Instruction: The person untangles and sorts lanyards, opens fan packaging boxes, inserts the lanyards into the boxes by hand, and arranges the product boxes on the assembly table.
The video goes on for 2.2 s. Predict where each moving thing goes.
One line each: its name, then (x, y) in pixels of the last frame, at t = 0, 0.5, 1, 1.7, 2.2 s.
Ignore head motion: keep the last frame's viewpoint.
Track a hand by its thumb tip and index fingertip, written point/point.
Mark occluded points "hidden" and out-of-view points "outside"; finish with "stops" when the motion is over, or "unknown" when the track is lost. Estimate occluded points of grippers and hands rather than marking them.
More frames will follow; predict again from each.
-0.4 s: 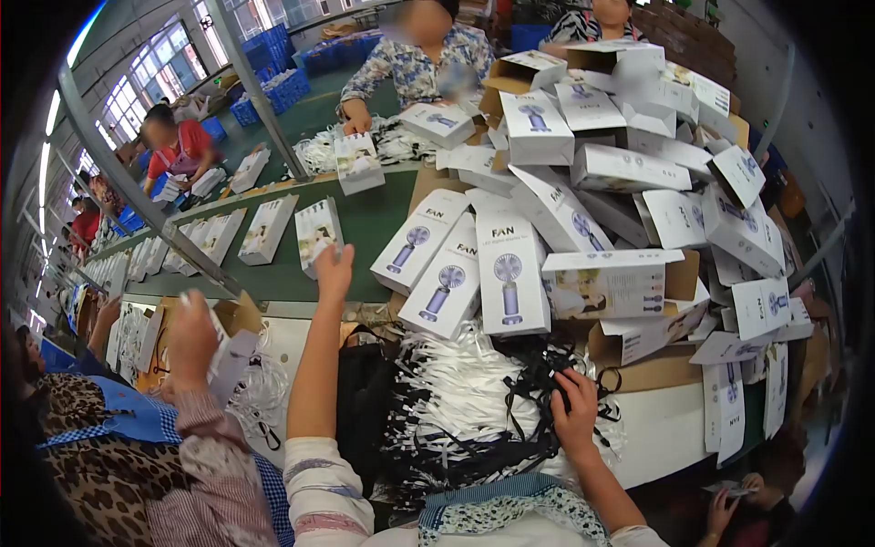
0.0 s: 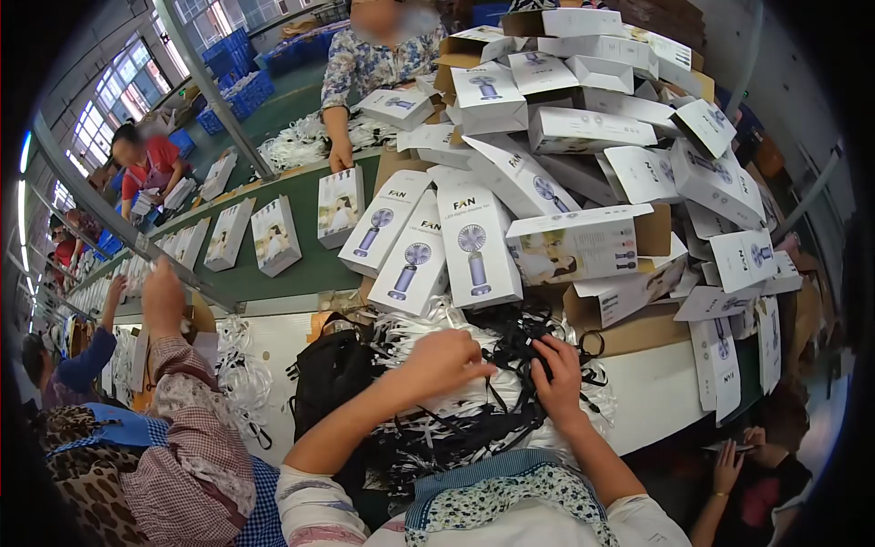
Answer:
black lanyard: (498, 372) (494, 353) (465, 353) (434, 338) (417, 336)
open white fan box with brown interior: (582, 246) (582, 246) (582, 246) (582, 246) (602, 251)
left hand: (486, 365)/(470, 361) (489, 356)/(491, 356) (461, 337)/(482, 294) (392, 305)/(427, 330) (375, 302)/(417, 338)
right hand: (537, 362)/(539, 344) (493, 397)/(508, 339) (485, 471)/(487, 459) (580, 344)/(581, 326) (642, 273)/(642, 270)

